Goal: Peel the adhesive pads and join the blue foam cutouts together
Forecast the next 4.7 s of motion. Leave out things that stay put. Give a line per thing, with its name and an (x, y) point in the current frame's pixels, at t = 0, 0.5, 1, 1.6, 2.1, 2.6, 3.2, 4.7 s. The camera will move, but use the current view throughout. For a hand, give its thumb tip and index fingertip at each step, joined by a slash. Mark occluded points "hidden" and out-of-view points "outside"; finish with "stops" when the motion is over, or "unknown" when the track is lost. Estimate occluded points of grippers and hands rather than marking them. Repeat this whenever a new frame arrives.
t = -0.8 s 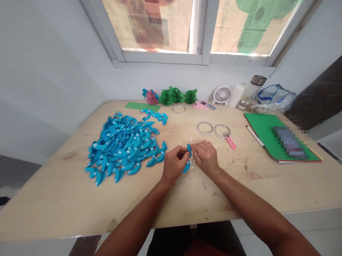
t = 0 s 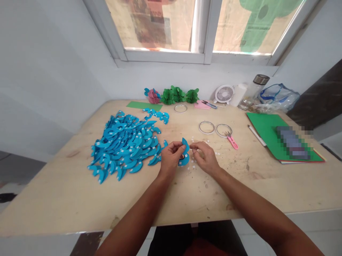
blue crescent foam cutout: (186, 146) (188, 141) (189, 139) (188, 139) (191, 140) (193, 141) (192, 141) (192, 134)
blue crescent foam cutout: (184, 161) (188, 158) (192, 154) (190, 153) (190, 151) (193, 152) (192, 152) (194, 148)
left hand: (187, 147)/(184, 145) (188, 146)/(186, 143) (190, 150)/(189, 144) (189, 148)/(187, 146) (189, 149)/(189, 147) (190, 150)/(191, 149) (190, 150)/(190, 148) (188, 147)/(189, 144)

